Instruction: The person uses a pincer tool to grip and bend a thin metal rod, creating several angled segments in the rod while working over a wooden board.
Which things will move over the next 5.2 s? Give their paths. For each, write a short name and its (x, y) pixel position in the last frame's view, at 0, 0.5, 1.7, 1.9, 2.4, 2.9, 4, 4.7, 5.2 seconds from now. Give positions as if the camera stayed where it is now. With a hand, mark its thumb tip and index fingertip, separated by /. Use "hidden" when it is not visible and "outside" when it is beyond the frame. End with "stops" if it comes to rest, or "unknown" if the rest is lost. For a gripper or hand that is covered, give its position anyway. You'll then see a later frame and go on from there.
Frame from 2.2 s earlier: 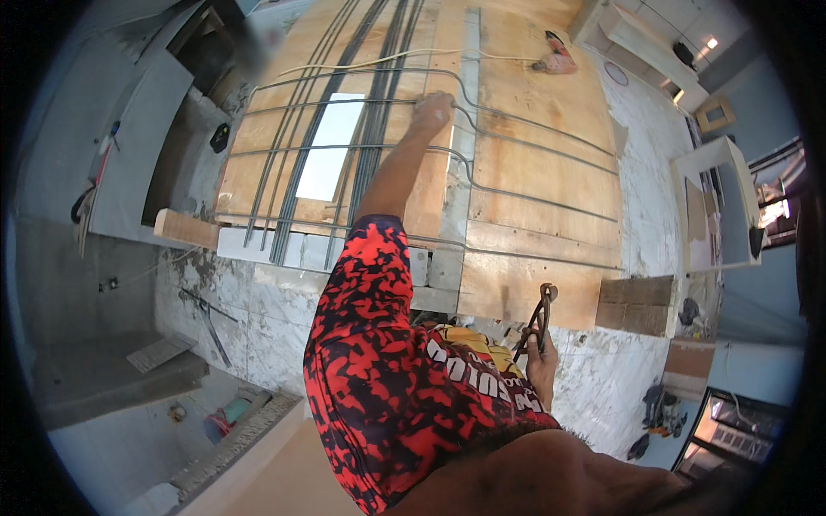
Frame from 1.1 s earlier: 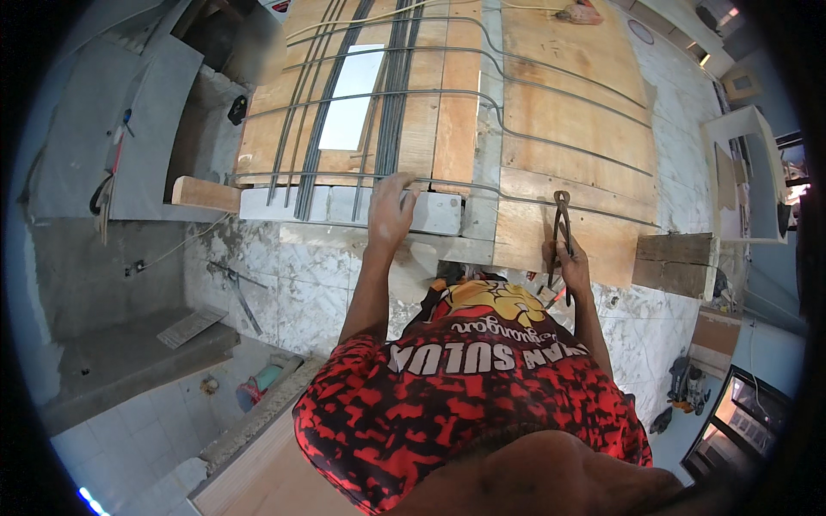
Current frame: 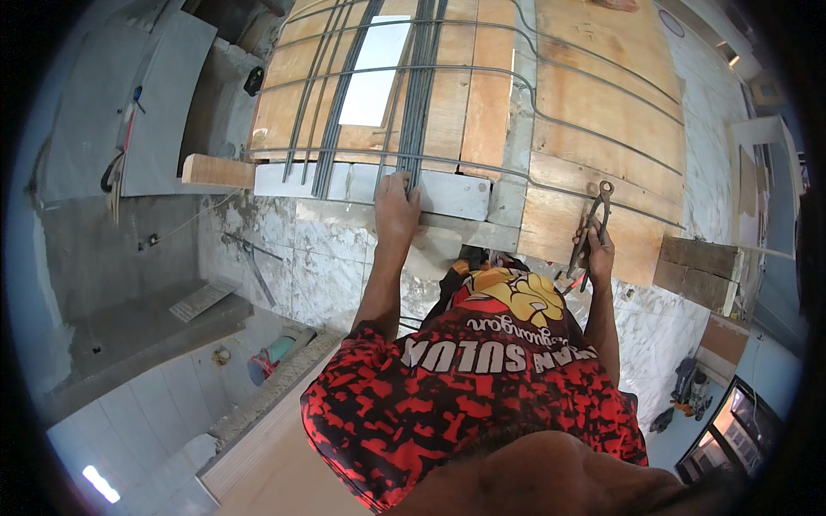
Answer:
metal pincers: (595, 219) (593, 219) (534, 148) (535, 140) (494, 208) (424, 235) (432, 261) (502, 164) (499, 71)
thin metal rod: hidden (439, 66) (435, 89) (434, 112) (434, 98) (424, 132) (446, 122) (429, 144) (434, 131)
metal rod with stepped bend: (516, 174) (516, 174) (535, 164) (533, 158) (532, 180) (532, 180) (532, 180) (514, 177) (525, 104)
left hand: (416, 189)/(407, 176) (425, 187)/(419, 175) (403, 263)/(391, 261) (409, 259)/(404, 253) (400, 244)/(405, 238) (377, 252)/(396, 235) (412, 220)/(407, 212) (422, 245)/(426, 228) (420, 250)/(424, 233)
right hand: (593, 228)/(588, 216) (591, 228)/(588, 216) (521, 155)/(517, 155) (524, 151)/(518, 149) (492, 237)/(491, 221) (429, 263)/(434, 247) (421, 296)/(426, 280) (520, 181)/(516, 168) (517, 94)/(516, 86)

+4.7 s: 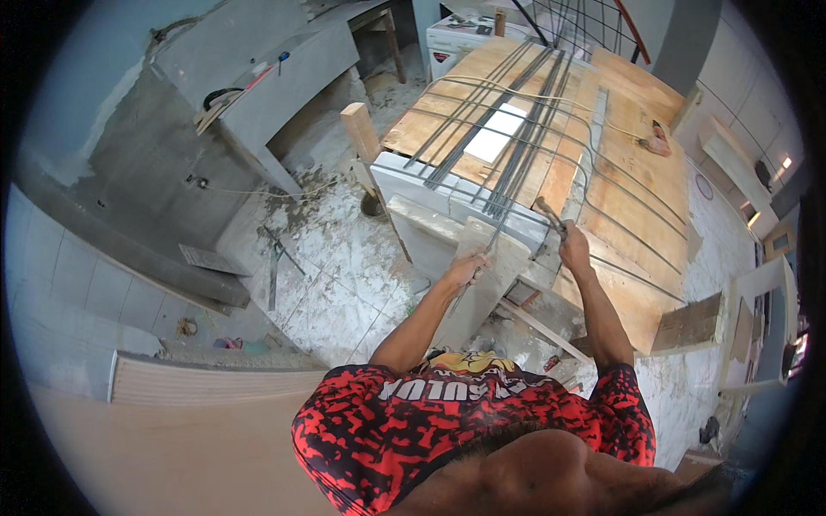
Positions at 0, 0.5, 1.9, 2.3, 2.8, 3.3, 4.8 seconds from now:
metal pincers: (555, 222) (569, 162) (525, 176) (522, 173) (529, 173) (535, 172) (532, 160)
thin metal rod: (516, 187) (524, 178) (492, 240) (496, 239) (464, 262) (437, 292) (355, 299)
metal rod with stepped bend: (563, 228) (580, 185) (567, 199) (566, 195) (568, 196) (566, 191) (548, 160)
left hand: (483, 260)/(487, 252) (482, 259)/(487, 252) (387, 377)/(392, 379) (456, 305)/(458, 306) (366, 382)/(371, 386) (335, 410)/(339, 416) (312, 342)/(294, 351)
right hand: (564, 238)/(564, 227) (575, 180)/(576, 175) (533, 192)/(534, 188) (532, 190)/(534, 187) (537, 188)/(538, 185) (540, 182)/(541, 179) (531, 171)/(531, 173)

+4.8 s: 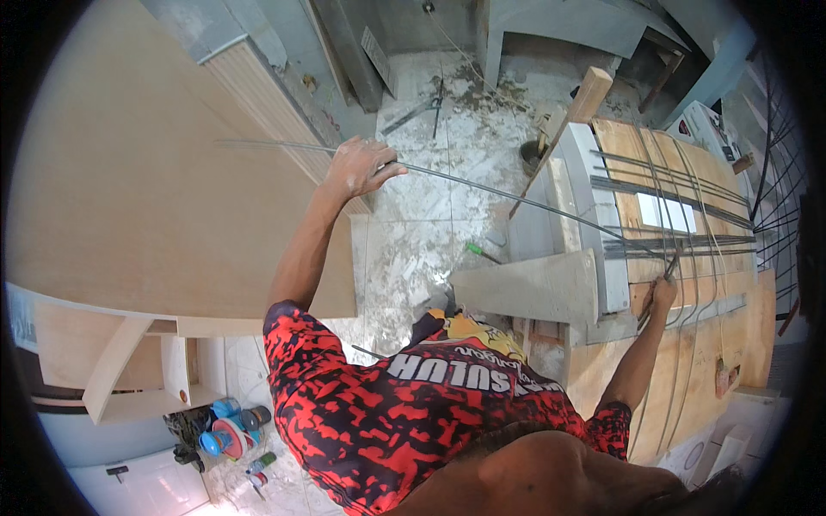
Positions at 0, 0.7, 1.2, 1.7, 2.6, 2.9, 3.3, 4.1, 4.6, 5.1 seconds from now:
metal pincers: (669, 271) (676, 290) (660, 384) (582, 425) (598, 416) (585, 415) (620, 394) (623, 401) (620, 405) (630, 401)
thin metal rod: (471, 184) (522, 126) (640, 223) (644, 267) (632, 290) (629, 299) (633, 285) (633, 302) stops
metal rod with stepped bend: (676, 286) (673, 309) (672, 316) stops
left hand: (404, 173)/(383, 164) (339, 20)/(305, 15) (503, 111)/(475, 101) (604, 220)/(587, 201) (626, 270)/(629, 257) (622, 247)/(622, 236) (625, 251)/(626, 241) (663, 253)/(665, 253) (649, 258)/(650, 256) (653, 262)/(654, 258)
right hand: (660, 276)/(657, 277) (665, 291)/(662, 291) (649, 369)/(646, 367) (578, 420)/(577, 424) (592, 419)/(595, 417) (577, 417)/(585, 414) (615, 400)/(626, 397) (611, 404)/(616, 411) (608, 410)/(613, 416) (615, 406)/(620, 414)

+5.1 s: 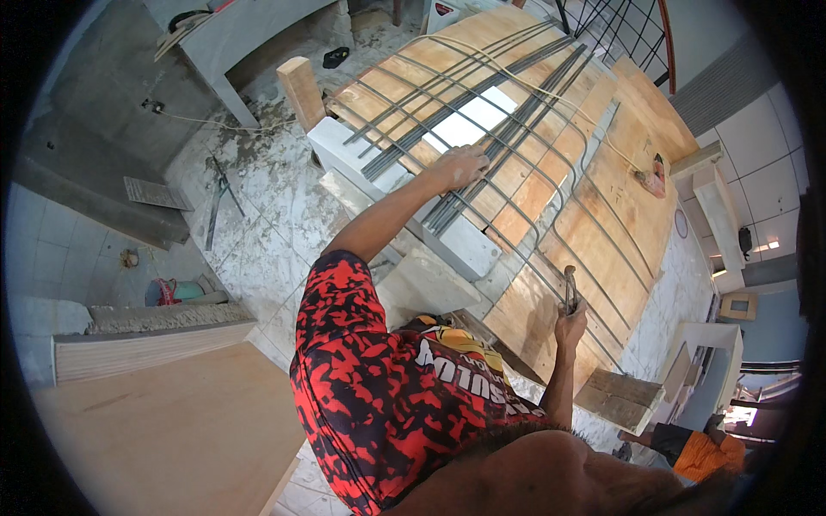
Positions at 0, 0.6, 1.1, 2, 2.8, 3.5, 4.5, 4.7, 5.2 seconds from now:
metal pincers: (570, 292) (571, 286) (573, 286) (565, 283) (594, 299) (541, 385) (559, 495) (560, 497) (557, 491)
thin metal rod: (494, 233) (499, 226) (508, 231) (524, 252) (536, 252) (609, 263) (575, 482) (571, 490) (566, 475)
left hand: (484, 177)/(483, 172) (487, 213)/(484, 203) (492, 214)/(487, 204) (525, 257)/(524, 252) (530, 255)/(528, 247) (592, 254)/(586, 247) (571, 482)/(570, 473) (566, 488)/(566, 480) (562, 480)/(562, 473)
right hand: (561, 306)/(571, 307) (560, 301)/(571, 301) (564, 302)/(574, 296) (560, 300)/(570, 299) (583, 310)/(592, 308) (524, 405)/(528, 390) (534, 511)/(559, 502) (532, 515)/(556, 507) (529, 507)/(549, 500)

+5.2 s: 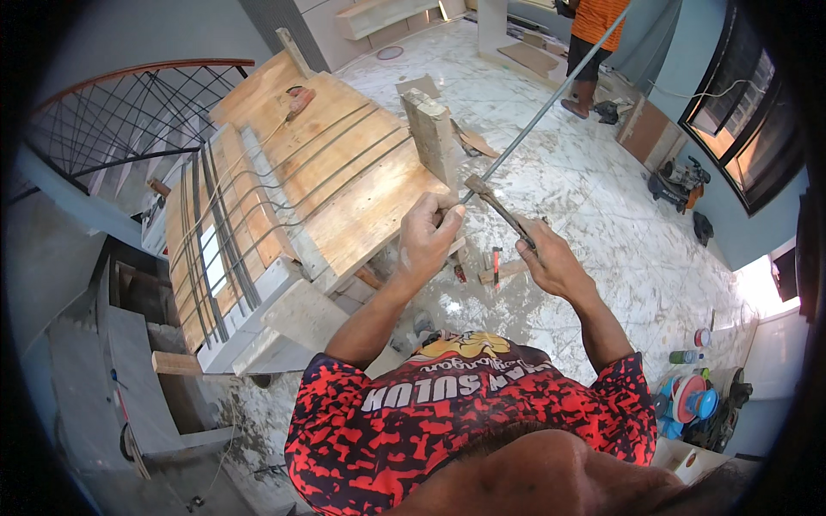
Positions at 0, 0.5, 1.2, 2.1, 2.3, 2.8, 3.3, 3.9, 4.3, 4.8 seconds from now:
metal pincers: (499, 209) (484, 217) (472, 265) (472, 277) (463, 257) (471, 208) (485, 186) (527, 165) (520, 168) (517, 171)
thin metal rod: (463, 203) (450, 207) (445, 226) (439, 223) (424, 222) (432, 171) (460, 146) (492, 133) (494, 135) (476, 147)
left hand: (458, 210)/(456, 209) (452, 215)/(451, 215) (449, 264)/(479, 236) (445, 280)/(462, 243) (429, 267)/(455, 225) (426, 199)/(450, 155) (461, 173)/(459, 153) (482, 167)/(483, 135) (488, 165)/(489, 133) (470, 172)/(473, 137)
right hand: (522, 245)/(518, 218) (497, 253)/(498, 231) (487, 304)/(487, 271) (490, 329)/(480, 287) (485, 320)/(478, 273) (462, 275)/(463, 231) (463, 251)/(471, 203) (525, 229)/(521, 178) (511, 239)/(508, 195) (531, 230)/(525, 179)

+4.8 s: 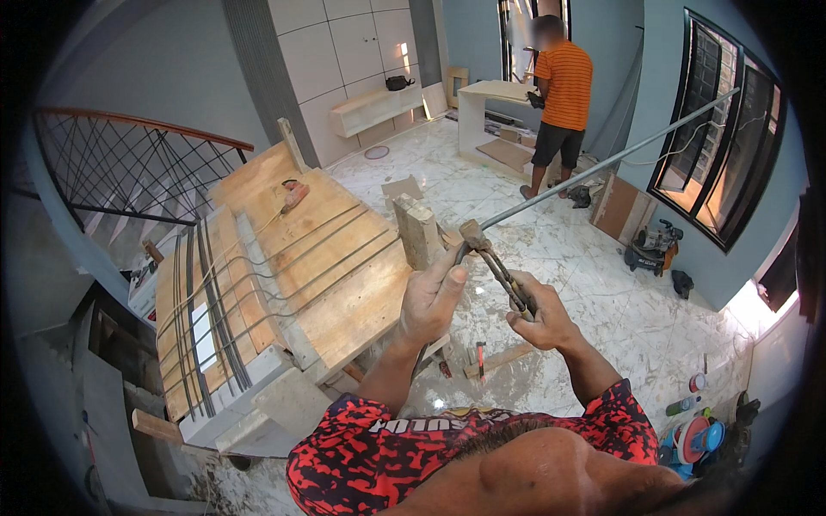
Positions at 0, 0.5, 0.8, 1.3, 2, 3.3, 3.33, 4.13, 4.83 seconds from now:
metal pincers: (497, 267) (487, 274) (482, 282) (482, 308) (482, 293) (469, 310) (468, 309) (464, 289) (460, 290)
thin metal rod: (462, 249) (460, 249) (457, 257) (463, 280) (463, 266) (449, 278) (447, 278) (446, 260) (436, 259)
left hand: (458, 271)/(459, 240) (457, 270)/(462, 242) (452, 279)/(462, 253) (452, 316)/(492, 286) (457, 284)/(450, 262) (436, 319)/(480, 302) (433, 320)/(477, 303) (435, 288)/(440, 272) (418, 287)/(443, 263)
right hand: (512, 317)/(505, 273) (492, 327)/(487, 288) (484, 336)/(481, 294) (468, 363)/(479, 316) (460, 342)/(468, 306) (464, 364)/(462, 326) (463, 365)/(460, 327) (438, 342)/(441, 305) (447, 343)/(445, 311)

